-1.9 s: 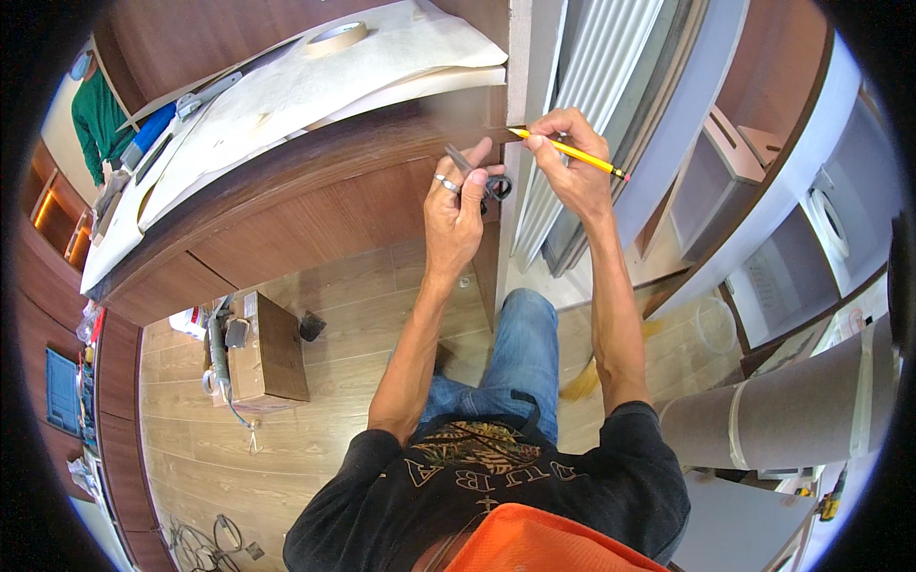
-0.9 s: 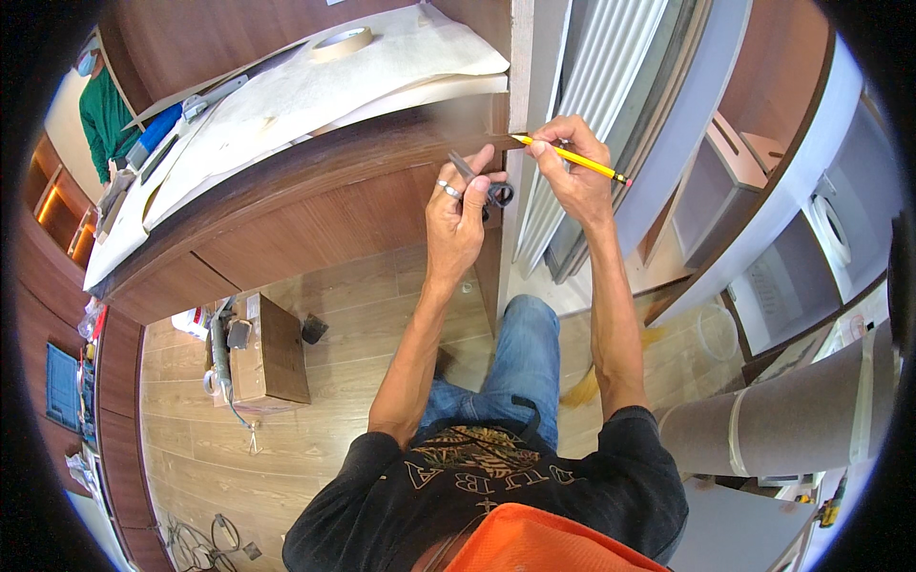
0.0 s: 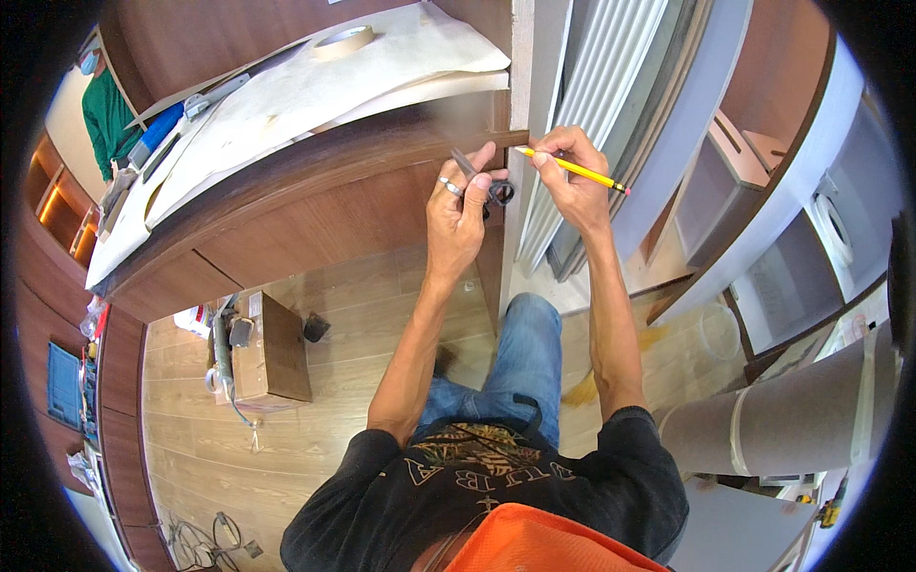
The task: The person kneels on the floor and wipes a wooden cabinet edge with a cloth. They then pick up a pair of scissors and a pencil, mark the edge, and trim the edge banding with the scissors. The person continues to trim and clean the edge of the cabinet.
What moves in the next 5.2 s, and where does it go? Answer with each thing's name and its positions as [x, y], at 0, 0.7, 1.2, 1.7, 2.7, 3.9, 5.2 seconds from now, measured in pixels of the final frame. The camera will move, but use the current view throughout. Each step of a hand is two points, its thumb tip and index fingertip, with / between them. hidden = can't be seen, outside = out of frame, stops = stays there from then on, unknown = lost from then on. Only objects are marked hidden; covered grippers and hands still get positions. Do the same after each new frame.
yellow pencil: [572, 167] [571, 168] [571, 169] [624, 197] hidden hidden hidden
black-handled scissors: [479, 180] [480, 179] [481, 181] [481, 184] [489, 219] [556, 188] [578, 143]
left hand: [487, 175]/[491, 149] [486, 177]/[491, 150] [487, 177]/[491, 150] [486, 179]/[494, 152] [490, 212]/[500, 188] [502, 199]/[499, 167] [496, 176]/[488, 155]
right hand: [536, 155]/[542, 154] [535, 154]/[541, 154] [534, 154]/[541, 153] [593, 180]/[601, 170] [799, 521]/[805, 500] [532, 211]/[544, 193] [536, 154]/[558, 137]

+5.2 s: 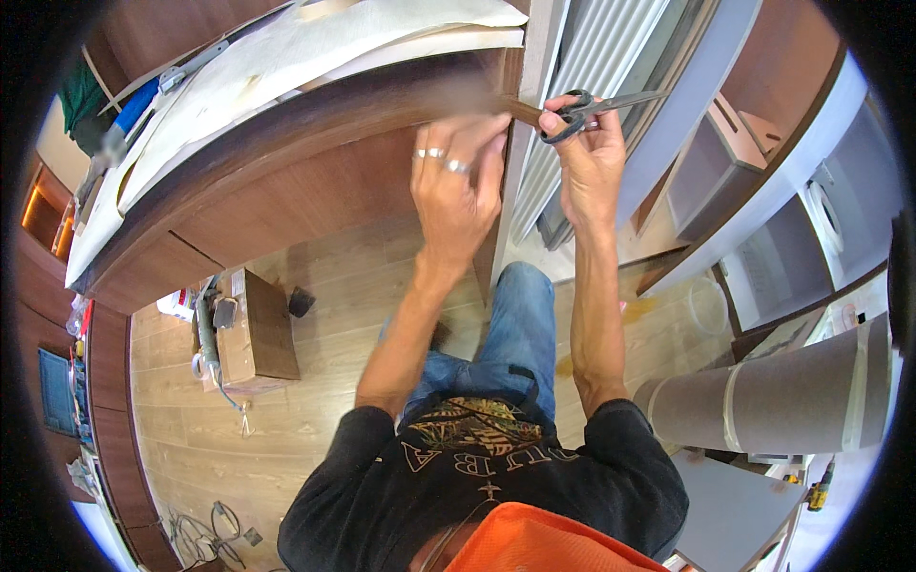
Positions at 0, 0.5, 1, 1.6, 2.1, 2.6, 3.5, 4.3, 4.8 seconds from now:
black-handled scissors: [591, 110] [600, 115] [579, 156] [522, 167] [522, 163] stops
left hand: [504, 140]/[496, 116] [502, 106]/[506, 98] [511, 102]/[511, 87] [510, 97]/[500, 87] [513, 96]/[499, 89] [512, 94]/[499, 88] [513, 93]/[496, 90] stops
right hand: [546, 119]/[569, 102] [552, 123]/[573, 106] [549, 172]/[557, 164] [504, 188]/[509, 179] [503, 181]/[509, 174] [505, 179]/[509, 173] [501, 175]/[509, 173] [496, 178]/[509, 173] [495, 180]/[510, 172]

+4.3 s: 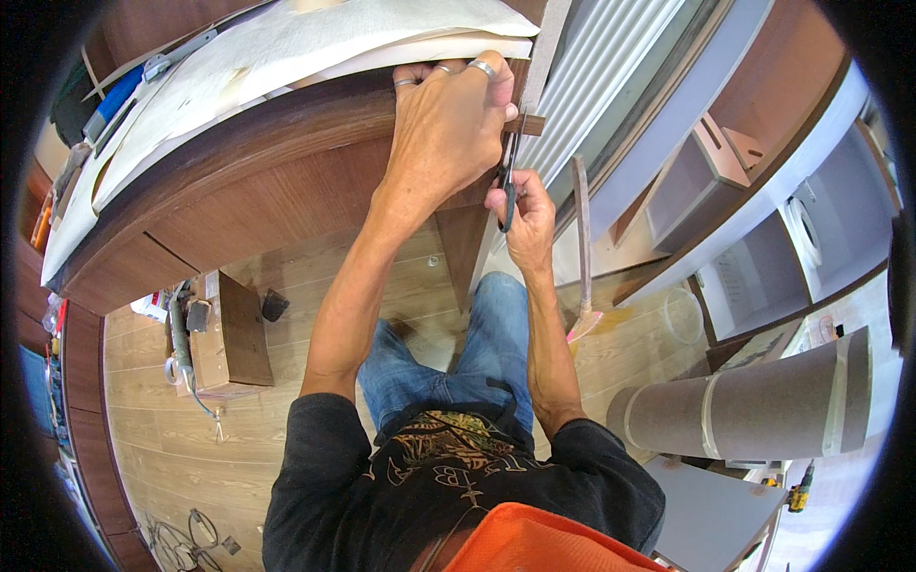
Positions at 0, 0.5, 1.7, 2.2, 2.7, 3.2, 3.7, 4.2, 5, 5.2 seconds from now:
black-handled scissors: [510, 173] [510, 171] [504, 175] [540, 172] [530, 176] [508, 175] [507, 185] [530, 196] [515, 200] [517, 199]
left hand: [512, 104]/[494, 104] [509, 106]/[491, 105] [504, 112]/[483, 110] [492, 113]/[485, 108] [486, 112]/[495, 71] [486, 113]/[502, 97] [501, 112]/[494, 90] [485, 117]/[480, 99] stops
right hand: [484, 189]/[497, 184] [483, 192]/[498, 184] [480, 191]/[497, 188] [516, 181]/[524, 182] [502, 190]/[514, 190] [485, 187]/[500, 185] [484, 196]/[499, 195] [506, 209]/[521, 209] [492, 212]/[510, 213] [495, 214]/[512, 213]

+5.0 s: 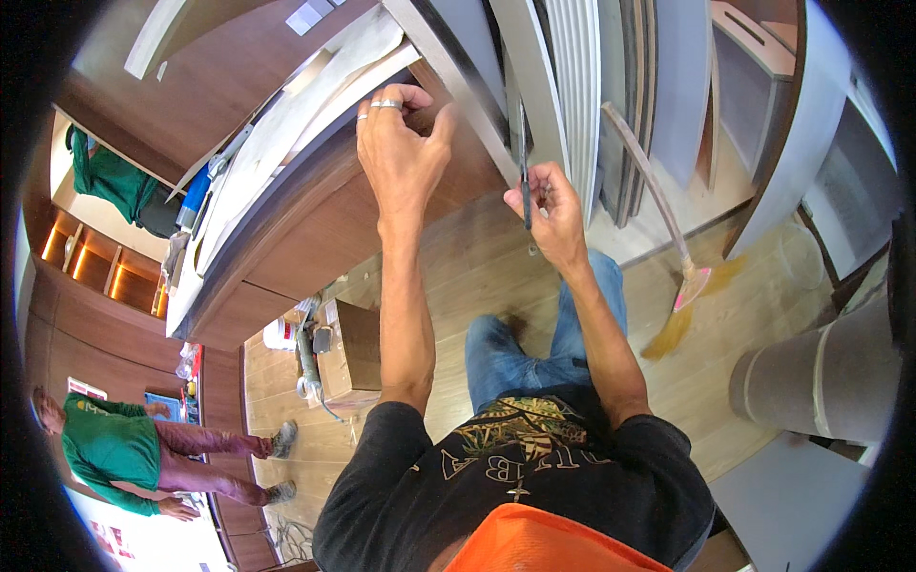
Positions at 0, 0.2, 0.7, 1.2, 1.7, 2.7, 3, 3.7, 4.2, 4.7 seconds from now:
black-handled scissors: [524, 174] [528, 173] [516, 165] [516, 111] [519, 180] [509, 152] [500, 167] stops
left hand: [444, 111]/[423, 108] [436, 117]/[421, 110] [436, 124]/[429, 116] [443, 121]/[441, 94] [446, 111]/[441, 98] [453, 107]/[441, 96] [446, 106]/[435, 100] [449, 109]/[437, 107] stops
right hand: [503, 193]/[525, 188] [511, 194]/[528, 187] [499, 182]/[515, 170] [483, 144]/[500, 120] [496, 190]/[514, 177] [490, 174]/[510, 160] [479, 175]/[508, 160] stops

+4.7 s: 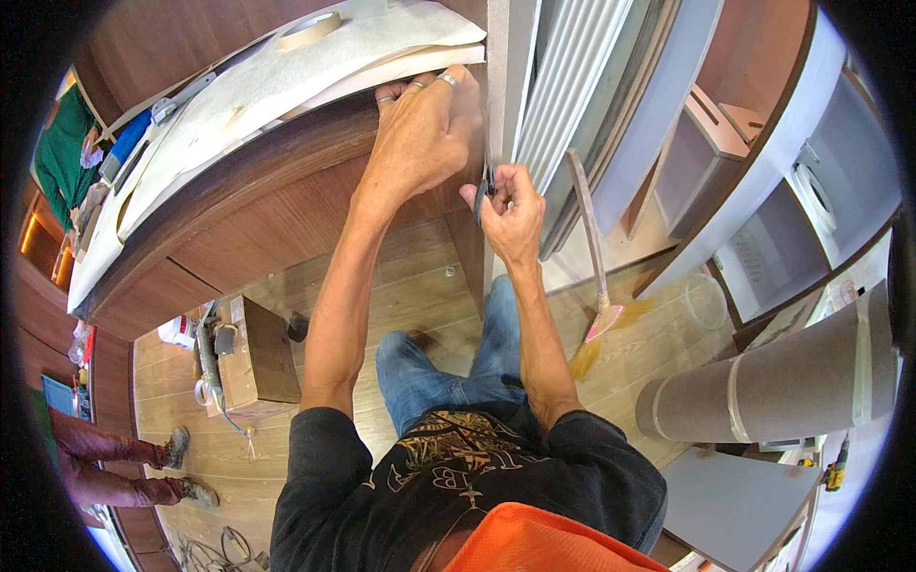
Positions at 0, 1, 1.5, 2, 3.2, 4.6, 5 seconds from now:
black-handled scissors: [484, 184] [485, 181] [484, 177] [484, 179] [517, 172] [442, 234] [479, 308]
left hand: [469, 117]/[458, 112] [467, 116]/[453, 113] [465, 116]/[451, 114] [461, 120]/[446, 116] [462, 119]/[459, 100] [461, 241]/[474, 239] [492, 303]/[503, 302]
right hand: [464, 186]/[493, 183] [461, 185]/[492, 179] [461, 184]/[493, 178] [463, 182]/[494, 179] [496, 178]/[511, 184] [614, 324]/[611, 291] [766, 450]/[779, 370]

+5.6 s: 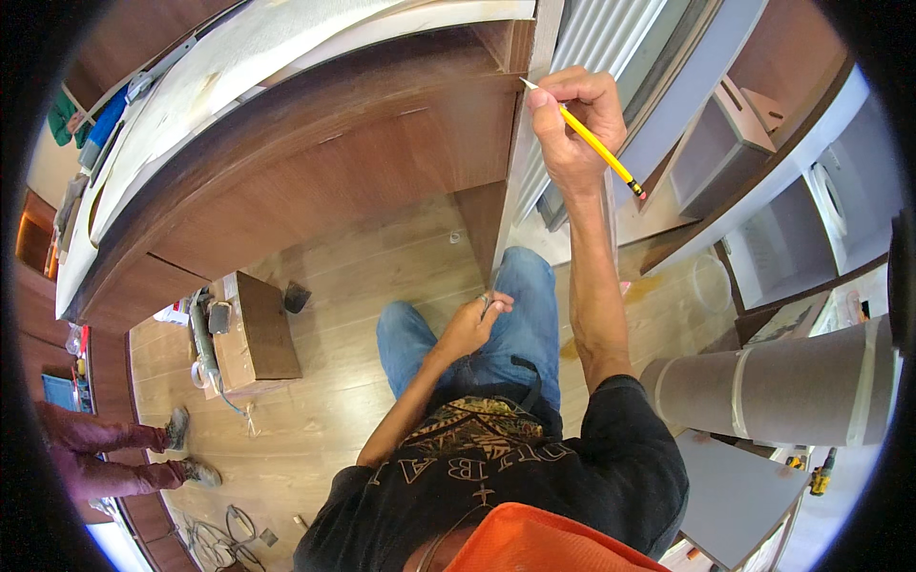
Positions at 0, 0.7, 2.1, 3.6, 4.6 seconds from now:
yellow pencil: [584, 134] [574, 134] [572, 131] [642, 198] hidden
black-handled scissors: [487, 305] [499, 311] [497, 312] [504, 316] [513, 311]
left hand: [499, 304]/[507, 304] [509, 310]/[517, 310] [508, 310]/[516, 311] [513, 315]/[520, 316] [523, 307]/[533, 310]
right hand: [531, 95]/[550, 97] [521, 94]/[539, 95] [520, 93]/[542, 97] [583, 185]/[593, 176] unknown

